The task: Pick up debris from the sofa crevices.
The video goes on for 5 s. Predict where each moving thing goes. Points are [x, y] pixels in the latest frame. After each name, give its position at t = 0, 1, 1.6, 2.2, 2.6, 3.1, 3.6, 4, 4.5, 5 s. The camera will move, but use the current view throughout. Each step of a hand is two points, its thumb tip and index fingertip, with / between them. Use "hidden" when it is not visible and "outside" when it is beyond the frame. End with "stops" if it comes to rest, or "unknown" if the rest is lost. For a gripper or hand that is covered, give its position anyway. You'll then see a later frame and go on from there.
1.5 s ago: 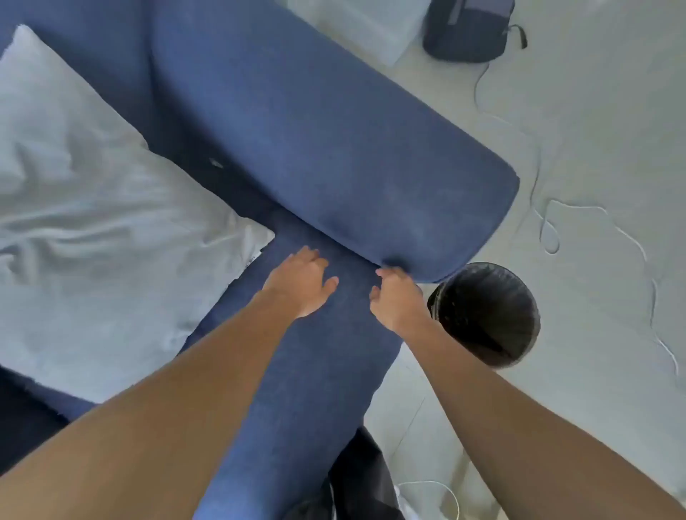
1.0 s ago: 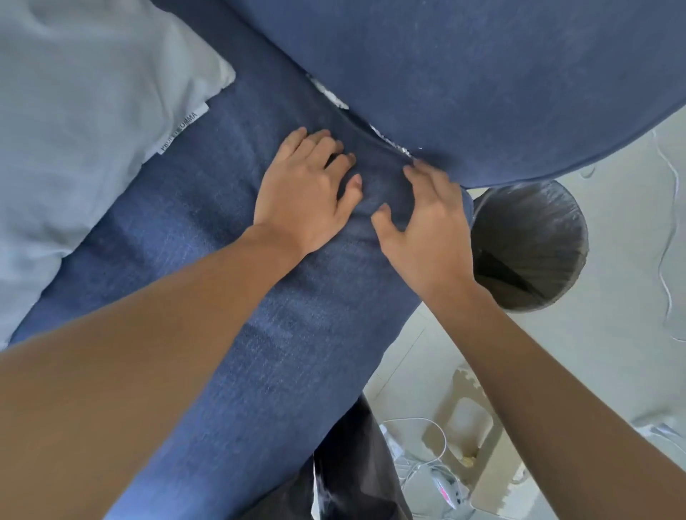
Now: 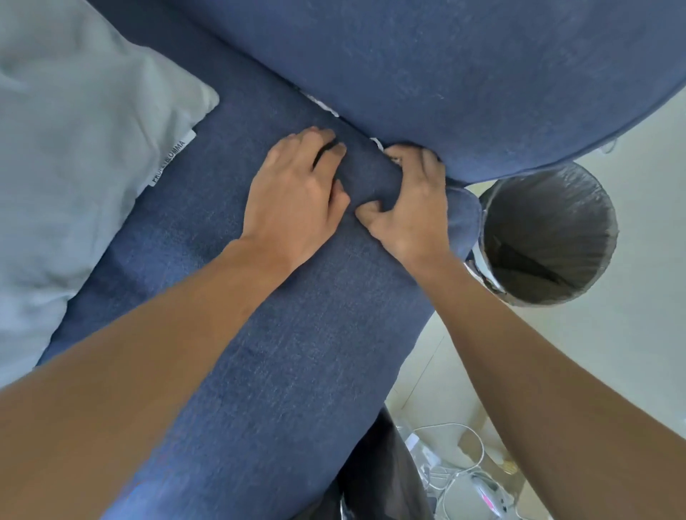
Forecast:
bunch of white paper scraps: [322, 104] [298, 84] [160, 57] [190, 80] [191, 100] [179, 83] [160, 32] [161, 21] [161, 7] outside
bunch of thin white paper scraps: [383, 148] [392, 152] [288, 102] [239, 95] [225, 82] stops
left hand: [334, 174]/[332, 140] [293, 78]/[285, 81] [155, 52]/[141, 22] [187, 85]/[185, 84] [185, 98]/[180, 99] [173, 86]/[178, 83] [163, 41]/[147, 31] [180, 0]/outside [168, 5]/[151, 5] outside
right hand: [371, 202]/[390, 160] [387, 175]/[394, 150] [314, 99]/[311, 89] [241, 110]/[255, 99] [222, 87]/[228, 35] [217, 90]/[234, 69] [214, 93]/[236, 64] [224, 92]/[237, 50] [229, 102]/[240, 80] [221, 93]/[243, 72]

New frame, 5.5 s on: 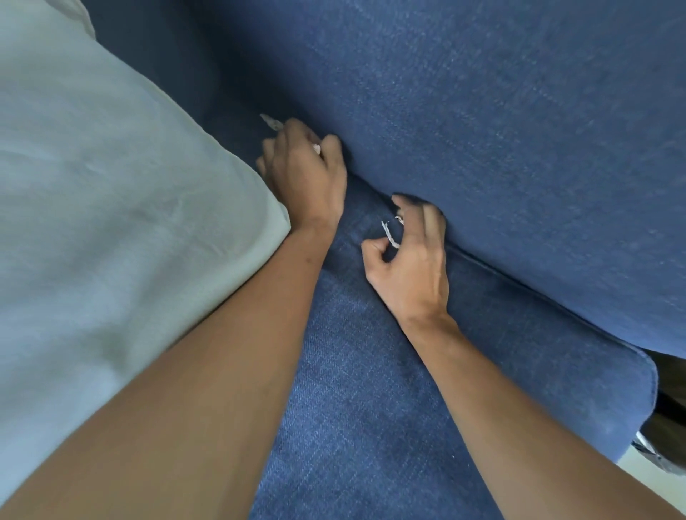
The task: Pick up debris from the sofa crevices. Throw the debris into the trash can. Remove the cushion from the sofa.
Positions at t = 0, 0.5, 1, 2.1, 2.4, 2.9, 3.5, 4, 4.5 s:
bunch of white paper scraps: [317, 149] [284, 131] [251, 112] [347, 259] [423, 331] [586, 370] [597, 382] stops
bunch of thin white paper scraps: [391, 233] [387, 240] [387, 231] [461, 295] [500, 318] [553, 350] [603, 380] stops
left hand: [318, 138]/[314, 144] [287, 132]/[257, 123] [269, 124]/[249, 114] [395, 275]/[390, 279] [523, 361]/[531, 430] outside outside outside outside/[500, 508]
right hand: [387, 237]/[396, 199] [388, 238]/[394, 220] [396, 234]/[393, 215] [511, 318]/[487, 302] [641, 411]/[628, 401] outside outside outside [663, 447]/[611, 510]

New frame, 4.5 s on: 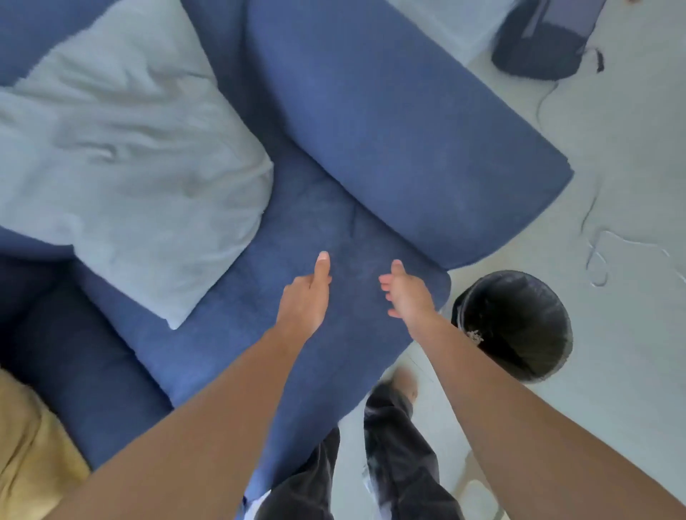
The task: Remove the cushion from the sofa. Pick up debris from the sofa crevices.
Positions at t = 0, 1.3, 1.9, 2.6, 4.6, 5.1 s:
light grey cushion: [139, 161] [62, 218] outside [129, 285] stops
left hand: [323, 255]/[335, 282] [74, 296]/[66, 310] [40, 505]/outside [120, 282]/[72, 300] [120, 235]/[118, 235] unknown
right hand: [395, 264]/[374, 285] [131, 214]/[148, 163] [47, 405]/[33, 349] [154, 235]/[155, 215] [169, 276]/[162, 232] [170, 274]/[164, 231]

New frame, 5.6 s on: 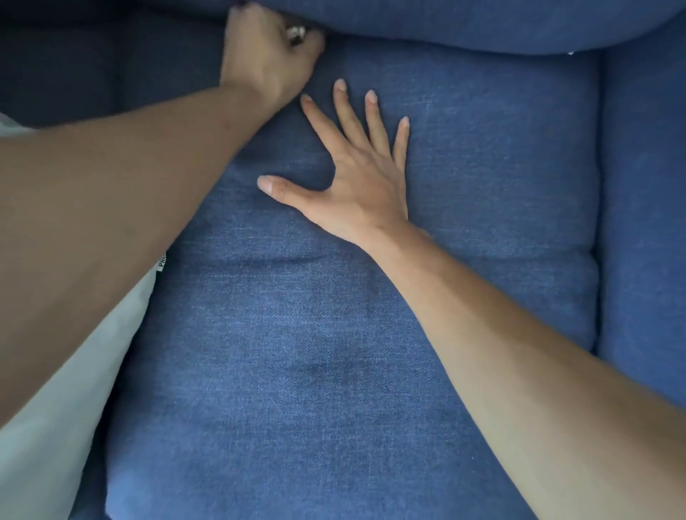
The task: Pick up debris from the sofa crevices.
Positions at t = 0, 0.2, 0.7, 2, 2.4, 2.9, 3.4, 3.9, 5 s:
bunch of white paper scraps: [295, 34] [283, 63] [292, 71] [276, 75] [275, 77] [270, 79] [270, 84] [277, 81] [356, 247]
bunch of white tissue scraps: [413, 36] [413, 36] [413, 36] hidden hidden [513, 112] [511, 94] [509, 77] [489, 286]
left hand: [310, 26]/[307, 57] [277, 48]/[284, 33] [313, 78]/[321, 51] [304, 75]/[312, 41] [305, 79]/[313, 41] [307, 78]/[313, 44] [302, 81]/[313, 38] [305, 81]/[315, 29] [443, 276]/[443, 308]
right hand: [264, 175]/[306, 94] [380, 94]/[397, 73] [406, 28]/outside [438, 42]/[467, 34] unknown

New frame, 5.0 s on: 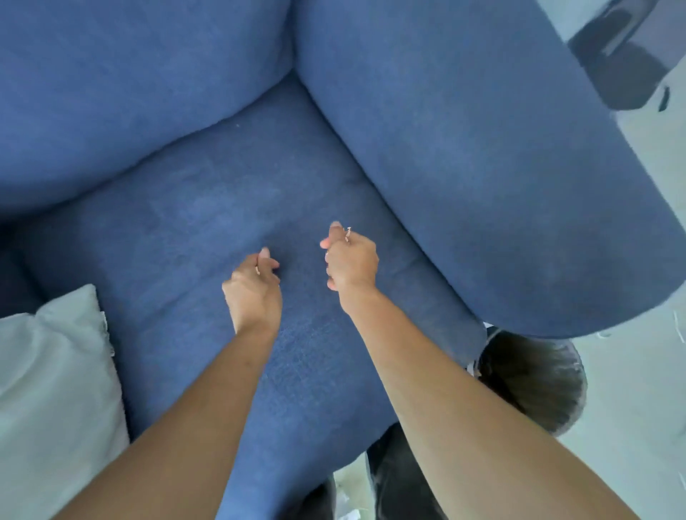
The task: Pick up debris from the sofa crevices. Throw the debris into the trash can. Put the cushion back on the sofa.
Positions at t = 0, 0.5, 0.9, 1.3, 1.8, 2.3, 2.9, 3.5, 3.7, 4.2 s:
light grey cushion: [54, 397] [54, 397] [54, 397] [54, 397] [54, 397] [54, 397] [54, 397] [54, 397] [54, 397] outside
bunch of white paper scraps: [258, 269] [355, 311] [421, 340] [435, 350] [451, 361] [451, 361] hidden hidden hidden hidden
bunch of white tissue scraps: [347, 234] [412, 334] [447, 385] [468, 369] [454, 363] [454, 363] hidden hidden hidden hidden
left hand: [259, 251]/[278, 266] [407, 322]/[409, 336] [498, 381]/[498, 380] [554, 381]/[532, 375] [556, 385]/[521, 386] [574, 382]/[523, 388] outside outside outside outside
right hand: [338, 226]/[324, 249] [472, 362]/[464, 344] [530, 407]/[520, 402] [562, 399]/[551, 401] [562, 403]/[544, 401] [602, 408]/[573, 409] [417, 487]/outside outside outside outside

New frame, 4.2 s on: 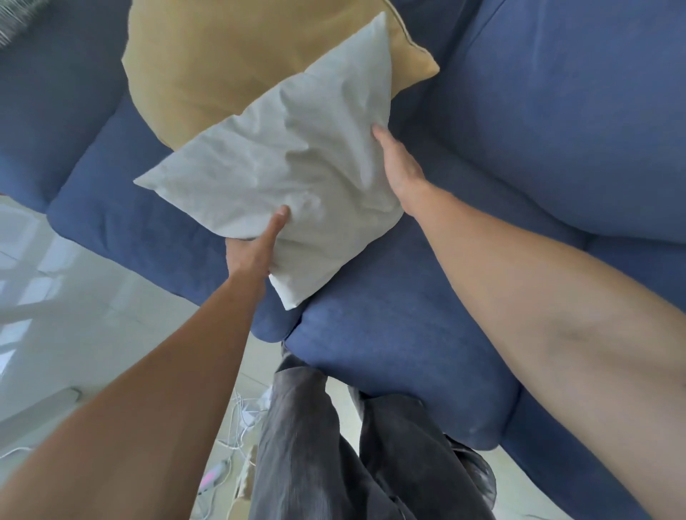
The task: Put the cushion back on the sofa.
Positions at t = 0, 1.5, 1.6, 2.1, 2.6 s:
light grey cushion: [295, 166] [581, 169] [585, 158] [578, 173] [520, 218]
left hand: [289, 204]/[264, 214] [582, 159]/[523, 131] [586, 156]/[540, 135] [558, 179]/[478, 157] [431, 308]/[421, 270]
right hand: [372, 121]/[374, 138] outside/[653, 228] outside/[659, 227] [662, 260]/[631, 253] [461, 318]/[488, 305]

